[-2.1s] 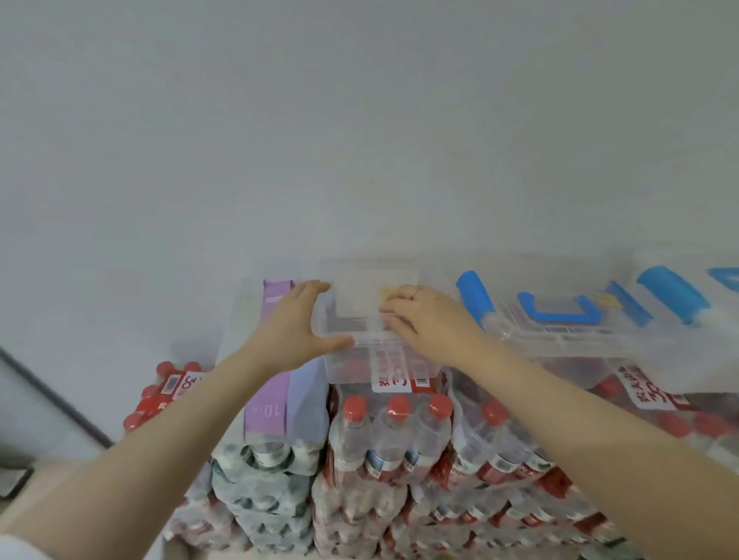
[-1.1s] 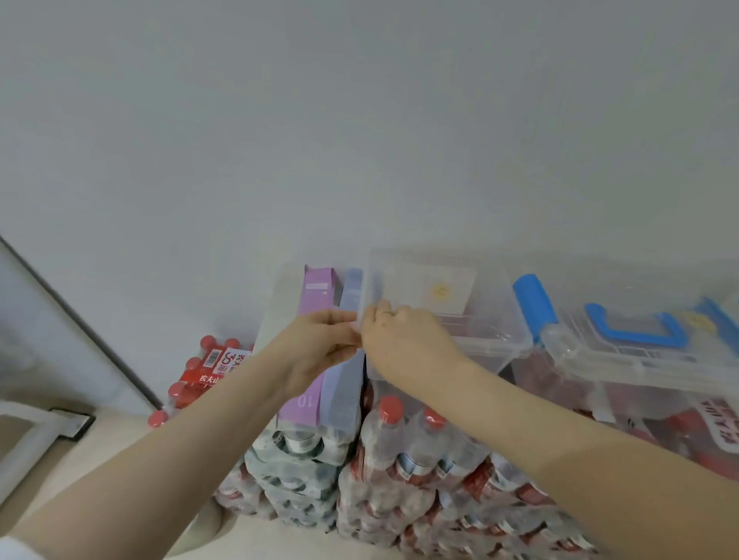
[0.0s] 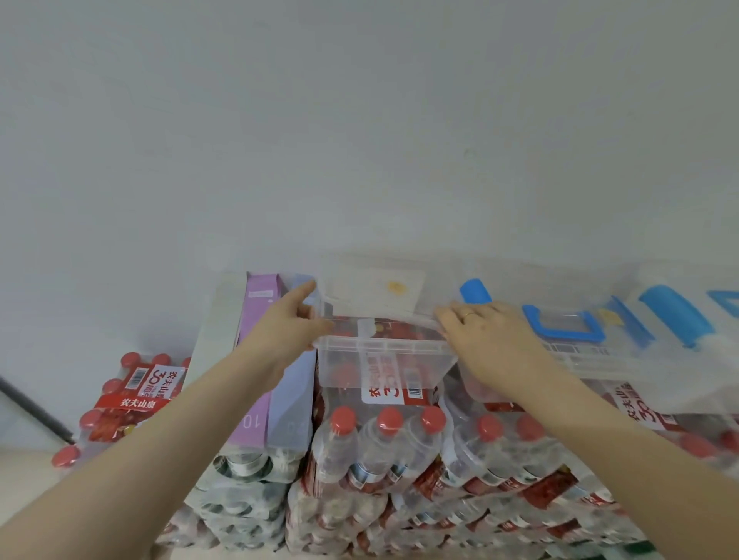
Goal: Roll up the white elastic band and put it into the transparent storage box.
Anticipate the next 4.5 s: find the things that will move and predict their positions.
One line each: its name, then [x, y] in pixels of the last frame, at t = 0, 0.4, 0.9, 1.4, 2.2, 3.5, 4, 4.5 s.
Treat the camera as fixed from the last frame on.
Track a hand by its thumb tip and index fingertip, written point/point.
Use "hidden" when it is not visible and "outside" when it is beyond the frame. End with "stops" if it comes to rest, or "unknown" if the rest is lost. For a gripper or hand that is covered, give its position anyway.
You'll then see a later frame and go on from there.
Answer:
white elastic band: [214, 344] [214, 344] [214, 344] [214, 344] [230, 362] [189, 341] [130, 373] outside
plain transparent box lid with yellow sticker: [389, 291] [396, 242] [389, 261] [387, 270] [384, 261] stops
left hand: [332, 326]/[322, 283] [330, 328]/[319, 279] [324, 324]/[317, 283] [305, 304]/[311, 280] [156, 283]/[171, 276] [196, 261]/[187, 260] [134, 256]/[127, 258] [27, 452]/outside
right hand: [477, 343]/[457, 316] [465, 233]/[456, 223] [449, 227]/[428, 229] [411, 235]/[404, 231] [236, 277]/[233, 274] [201, 243]/[202, 237] [158, 252]/[147, 253] [76, 490]/outside

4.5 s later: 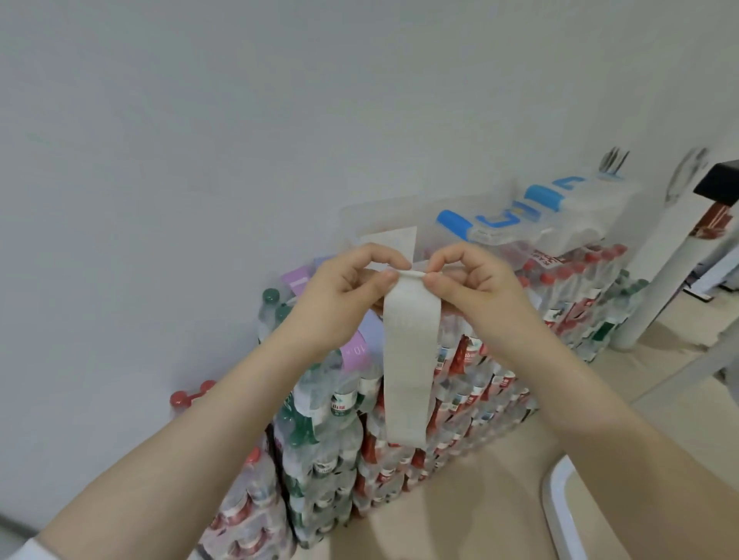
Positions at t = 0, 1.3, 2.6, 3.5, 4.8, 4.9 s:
white elastic band: [410, 356] [430, 427] [437, 398] [447, 416] [506, 458] [498, 448]
left hand: [394, 273]/[411, 271] [423, 337]/[436, 334] [440, 347]/[438, 341] [441, 358]/[435, 345] [498, 467]/[533, 391] [499, 463]/[527, 376]
right hand: [422, 276]/[427, 276] [458, 347]/[457, 355] [451, 339]/[447, 342] [441, 354]/[439, 354] [481, 417]/[457, 349] [480, 408]/[458, 354]

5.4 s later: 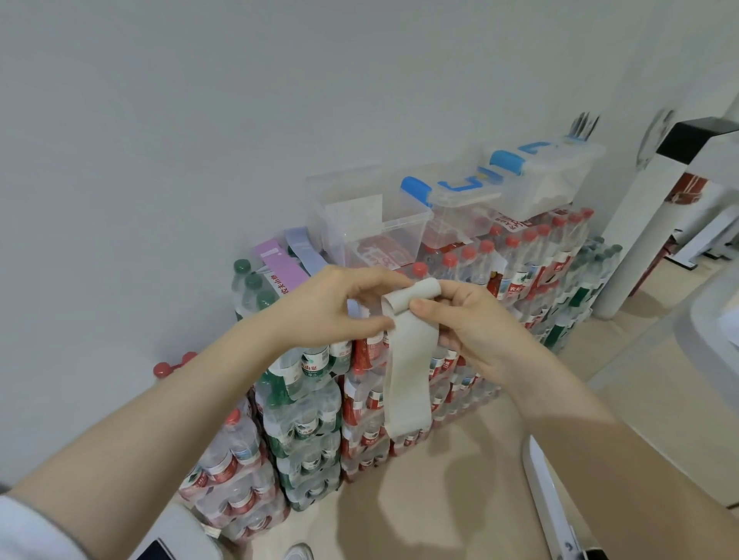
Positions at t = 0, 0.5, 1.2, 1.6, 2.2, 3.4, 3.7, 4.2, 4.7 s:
white elastic band: [411, 352] [401, 335] [393, 358] [400, 337] [400, 336] [413, 363] [418, 370] [424, 373] [410, 346]
left hand: [399, 320]/[421, 282] [394, 286]/[414, 273] [390, 299]/[393, 299] [388, 308]/[388, 292] [389, 313]/[386, 299] [407, 375]/[409, 318] [400, 390]/[416, 337] [403, 371]/[418, 323] [394, 321]/[400, 321]
right hand: [407, 304]/[397, 293] [400, 287]/[406, 255] [399, 309]/[404, 295] [408, 300]/[402, 294] [409, 299]/[404, 309] [405, 358]/[416, 345] [411, 353]/[413, 350] [392, 346]/[403, 350] [409, 328]/[410, 315]

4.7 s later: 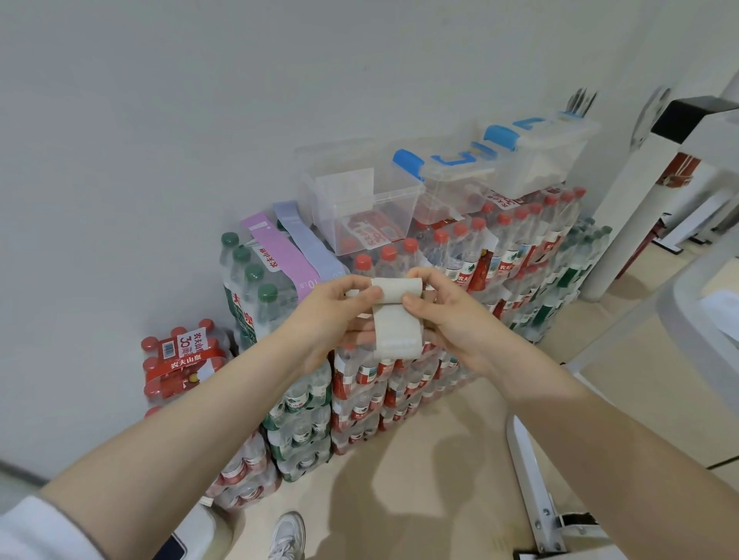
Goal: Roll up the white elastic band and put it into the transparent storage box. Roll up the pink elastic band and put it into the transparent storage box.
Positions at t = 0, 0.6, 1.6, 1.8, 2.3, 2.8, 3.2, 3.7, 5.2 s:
white elastic band: [397, 314] [410, 312] [401, 293] [380, 270] [350, 167] [334, 207] [335, 216] [347, 209] [347, 209]
plain transparent box lid with yellow sticker: [336, 166] [336, 166] [336, 166] [336, 166] [336, 166] [336, 166] [336, 166] [338, 169] [357, 192]
left hand: [382, 289]/[389, 290] [390, 312]/[387, 287] [386, 287]/[391, 292] [369, 267]/[366, 261] [347, 172]/[345, 150] [322, 179]/[305, 172] [321, 176]/[305, 170] [318, 177]/[300, 175] [330, 189]/[307, 181]
right hand: [397, 297]/[398, 285] [402, 292]/[409, 276] [395, 305]/[399, 281] [376, 283]/[379, 262] [344, 180]/[336, 161] [336, 207]/[332, 204] [340, 223]/[331, 213] [341, 144]/[324, 128] [403, 223]/[390, 192]

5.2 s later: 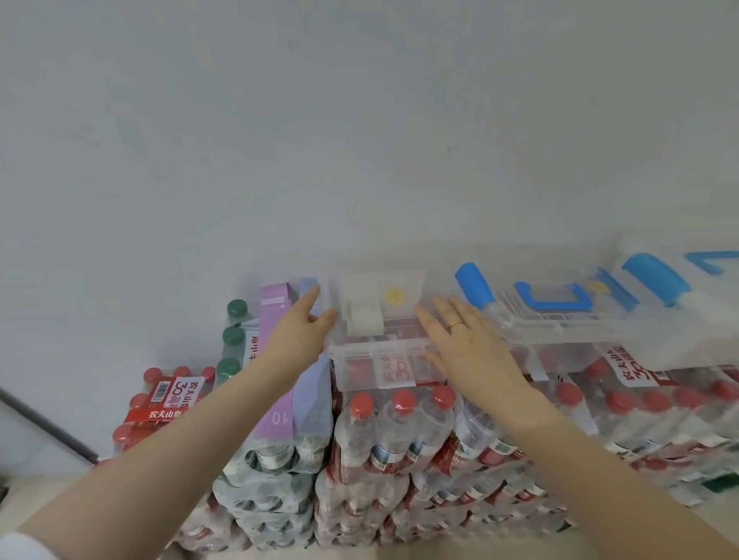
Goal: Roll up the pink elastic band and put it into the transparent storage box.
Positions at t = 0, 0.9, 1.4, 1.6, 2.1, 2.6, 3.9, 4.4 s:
transparent box lid with blue handle: [552, 297] [552, 297] [552, 297] [552, 297] [552, 297] [552, 297] [573, 291] [561, 297]
left hand: [334, 307]/[318, 282] [400, 290]/[372, 256] [406, 286]/[381, 250] [406, 343]/[382, 283] [396, 339]/[378, 288] [444, 291]/[454, 280] [472, 287]/[471, 268] [579, 344]/[536, 330]
right hand: [434, 372]/[431, 321] [398, 282]/[421, 253] [405, 279]/[417, 256] [413, 305]/[425, 279] [426, 315]/[431, 306] [543, 305]/[533, 302] [553, 332]/[542, 316] [636, 341]/[612, 279]

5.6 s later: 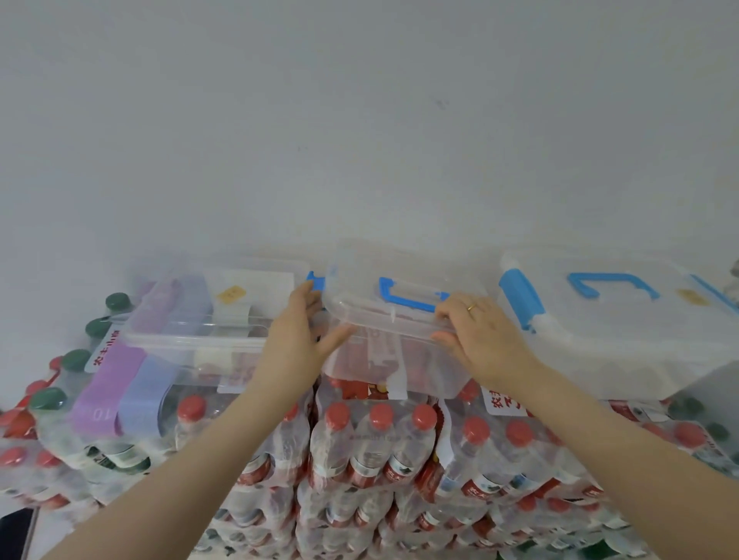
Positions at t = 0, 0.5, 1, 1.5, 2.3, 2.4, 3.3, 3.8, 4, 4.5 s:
pink elastic band: [120, 364] [120, 364] [120, 364] [120, 364] [120, 364] [123, 364] [148, 364] [174, 389] [159, 372] [31, 314]
transparent box lid with blue handle: [406, 292] [417, 275] [423, 255] [404, 277] [426, 267] stops
left hand: [357, 324]/[323, 275] [371, 335]/[337, 271] [382, 347]/[343, 342] [368, 343]/[326, 351] [254, 326]/[251, 308] [159, 328]/[169, 307] [20, 281]/[41, 271] [77, 280]/[95, 277] [75, 281]/[92, 279] [7, 249]/outside
right hand: [430, 324]/[439, 318] [452, 285]/[462, 276] [475, 220]/[449, 186] [421, 225]/[405, 218] [281, 236]/[276, 238] [204, 250]/[205, 260] [118, 288]/[139, 286] [162, 291]/[183, 292] [151, 288]/[137, 291] [2, 241]/outside

